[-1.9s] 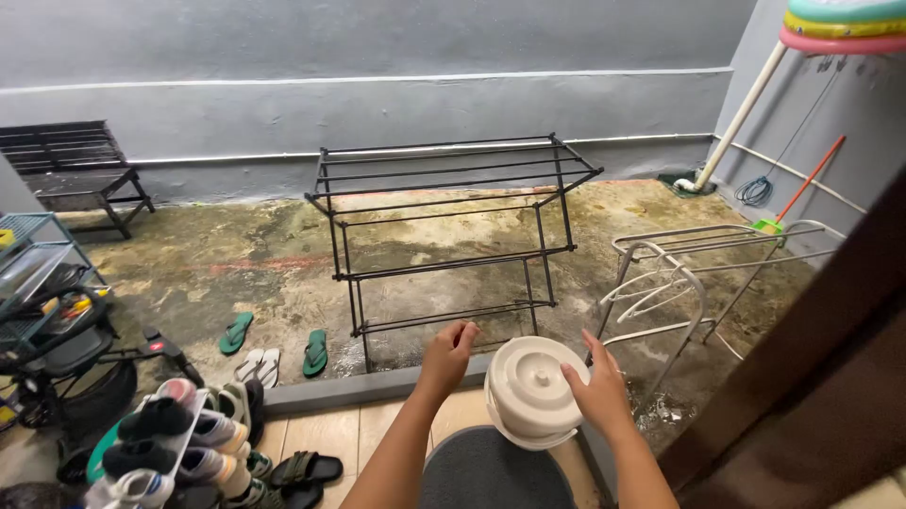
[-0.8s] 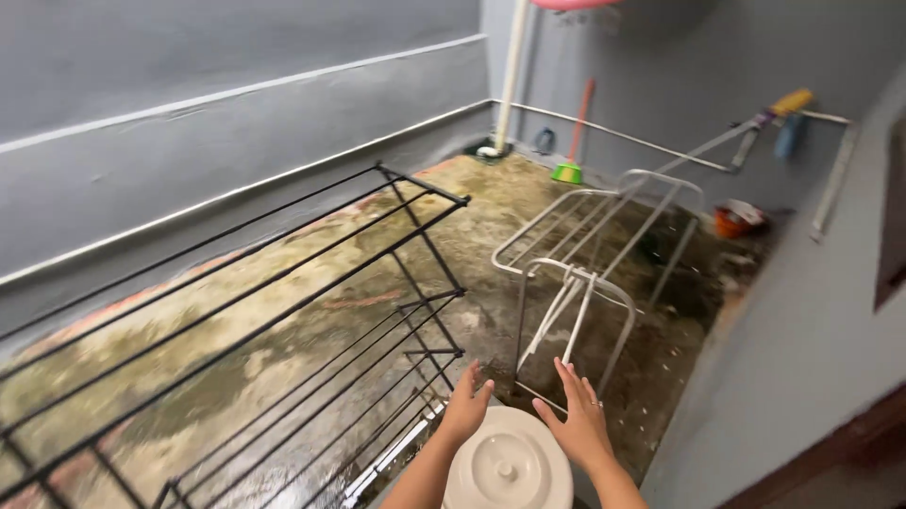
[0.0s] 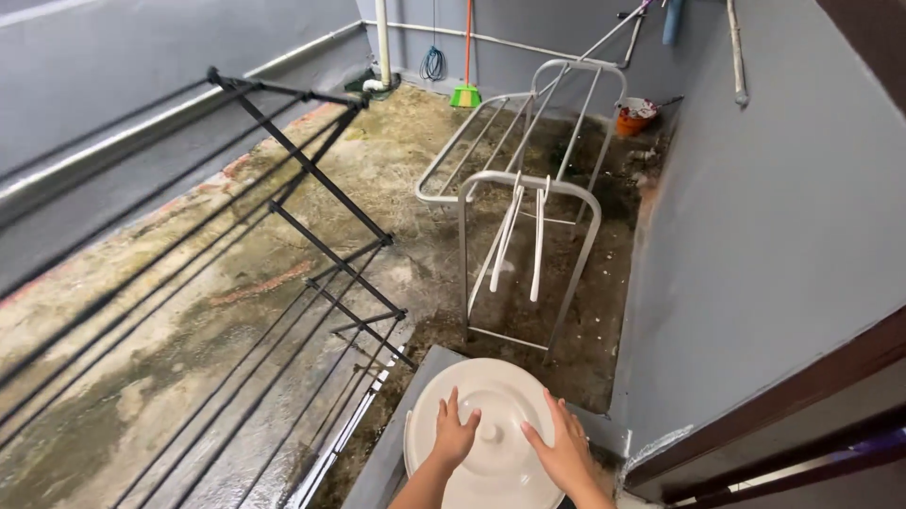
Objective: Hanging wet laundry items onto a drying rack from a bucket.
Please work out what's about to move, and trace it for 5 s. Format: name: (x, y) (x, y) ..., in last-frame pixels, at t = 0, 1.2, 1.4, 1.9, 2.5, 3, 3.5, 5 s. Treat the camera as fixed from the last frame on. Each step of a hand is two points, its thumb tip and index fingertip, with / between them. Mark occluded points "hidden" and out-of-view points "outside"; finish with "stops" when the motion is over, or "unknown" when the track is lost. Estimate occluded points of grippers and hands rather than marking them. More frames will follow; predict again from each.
beige round bucket lid: (488, 433) (514, 417) (514, 416) (519, 404) (538, 391) (550, 241) (554, 178) (542, 136)
left hand: (481, 410)/(454, 384) (446, 425)/(426, 425) (447, 421)/(429, 421) (447, 407)/(427, 409) (445, 396)/(436, 399) (450, 251)/(435, 258) (466, 194)/(454, 198) (473, 154)/(464, 156)
right hand: (522, 426)/(548, 389) (568, 446)/(603, 446) (571, 448)/(597, 445) (583, 431)/(604, 432) (616, 406)/(634, 417) (633, 262)/(657, 270) (625, 201)/(648, 204) (597, 153)/(609, 151)

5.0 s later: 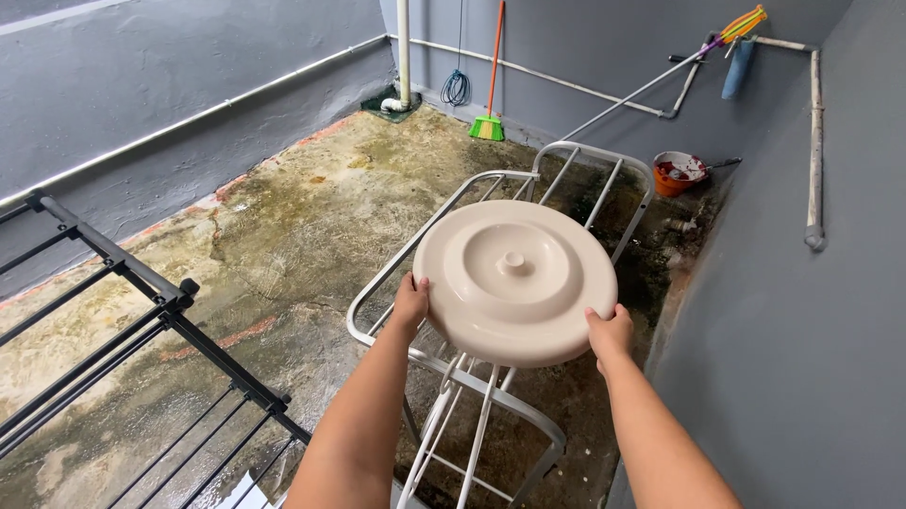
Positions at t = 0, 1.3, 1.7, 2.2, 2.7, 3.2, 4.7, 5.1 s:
beige round bucket lid: (514, 277) (525, 298) stops
left hand: (426, 277)/(419, 271) (423, 354)/(386, 323) outside/(311, 453) outside outside outside outside outside
right hand: (588, 309)/(607, 303) (502, 393)/(553, 353) outside/(478, 501) outside outside outside outside outside

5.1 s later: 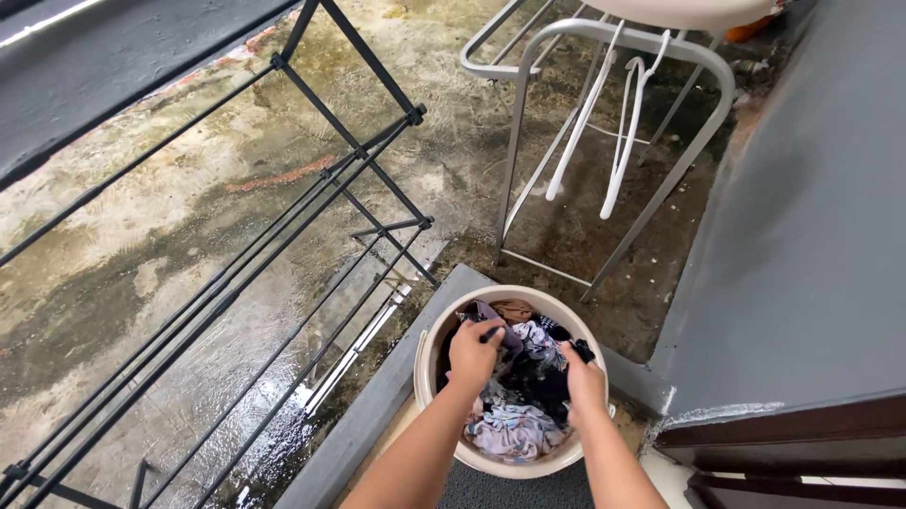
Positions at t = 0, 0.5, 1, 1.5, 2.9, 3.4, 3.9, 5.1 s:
black and cream elephant-print shirt: (532, 368) (529, 341) (533, 350) (540, 352) (531, 354) (530, 358) (544, 338) (545, 323)
left hand: (503, 332)/(497, 320) (525, 303)/(514, 282) (528, 334)/(527, 332) (539, 337)/(535, 336) (526, 324)/(523, 332) (528, 327)/(541, 336) (563, 324)/(554, 325) (538, 291)/(537, 295)
right hand: (562, 343)/(561, 359) (542, 344)/(546, 332) (555, 333)/(555, 331) (566, 347)/(554, 341) (549, 327)/(568, 327) (525, 333)/(536, 328) (572, 306)/(541, 320) (566, 286)/(567, 279)

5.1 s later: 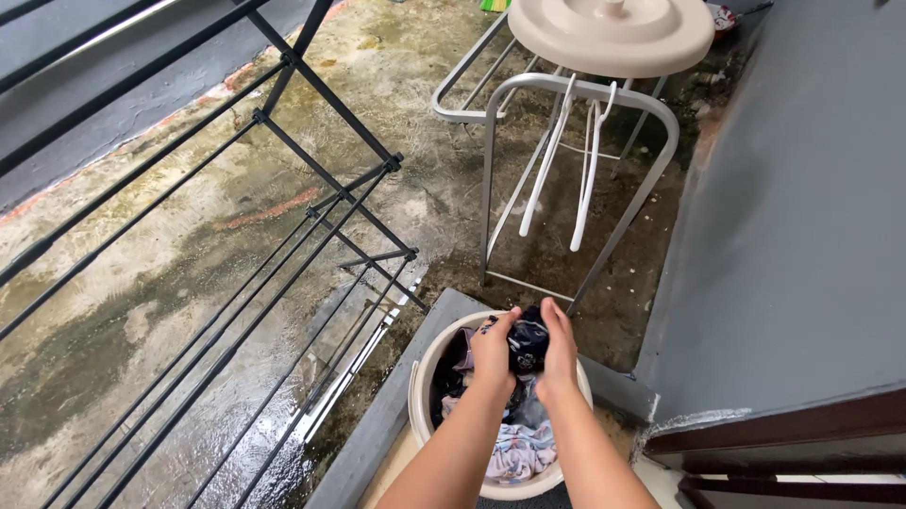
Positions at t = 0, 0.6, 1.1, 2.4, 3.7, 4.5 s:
black and cream elephant-print shirt: (527, 341) (510, 367) (524, 359) (248, 198) outside outside
black drawstring shorts: hidden hidden hidden (354, 155) outside outside
left hand: (515, 311)/(515, 314) (522, 342)/(530, 353) (516, 327)/(534, 331) (141, 201)/(181, 188) unknown
right hand: (540, 304)/(542, 298) (503, 353)/(517, 350) (511, 346)/(521, 337) (332, 184)/(301, 109) outside outside

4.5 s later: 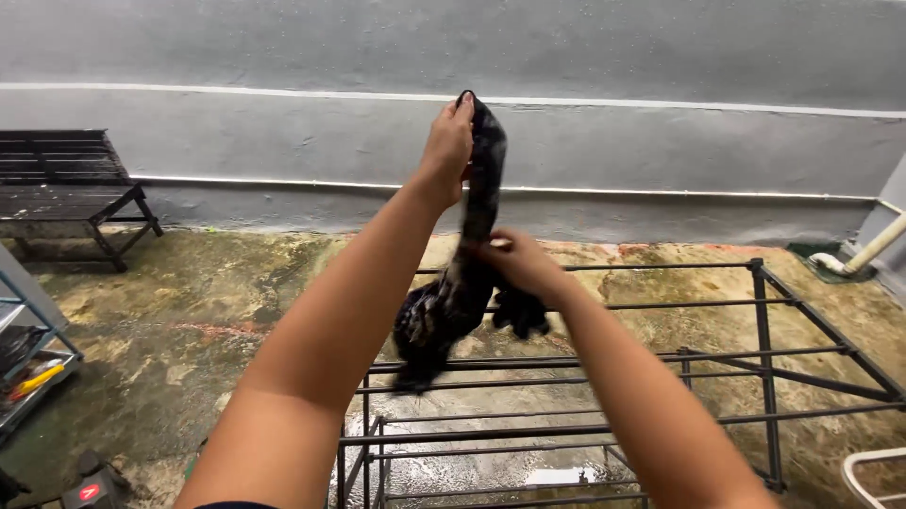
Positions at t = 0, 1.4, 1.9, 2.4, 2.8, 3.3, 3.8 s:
black and cream elephant-print shirt: (460, 276) (449, 295) (466, 269) (404, 225) (403, 181) (425, 175) (422, 180)
black drawstring shorts: (521, 308) (529, 251) (561, 239) (522, 314) (550, 183) (564, 174) (574, 176)
left hand: (464, 97)/(480, 110) (345, 226)/(373, 216) (400, 189)/(397, 191) (333, 49)/(347, 61) (237, 40)/(260, 51) (267, 65)/(289, 77) (279, 79)/(299, 98)
right hand: (477, 249)/(478, 245) (569, 178)/(556, 189) (565, 168)/(568, 158) (488, 247)/(481, 245) (556, 101)/(553, 95) (578, 82)/(571, 74) (570, 93)/(577, 65)

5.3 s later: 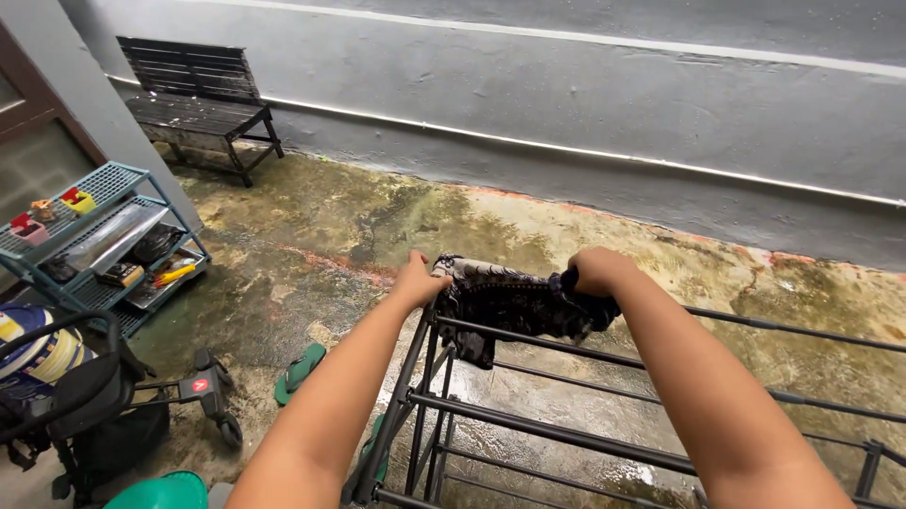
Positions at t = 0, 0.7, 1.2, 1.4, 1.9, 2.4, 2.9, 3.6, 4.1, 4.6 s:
black and cream elephant-print shirt: (507, 301) (472, 325) stops
black drawstring shorts: (583, 294) (626, 295) (615, 367) (593, 365) (601, 328) (668, 372) (575, 340) (719, 386) (705, 337) (657, 340)
left hand: (450, 280)/(422, 258) (615, 298)/(622, 267) (670, 315)/(688, 291) (652, 308)/(680, 291) (523, 224)/(545, 229) (667, 295)/(705, 267) (688, 244)/(670, 267) (674, 327)/(652, 334) (609, 238)/(580, 224) (575, 279)/(538, 248)
right hand: (581, 288)/(571, 276) (681, 193)/(653, 201) (690, 346)/(708, 300) (688, 388)/(677, 341) (720, 350)/(734, 347) (708, 281)/(708, 287) (634, 386)/(607, 377) (837, 282)/(827, 291) (901, 303)/outside (810, 326)/(847, 292)

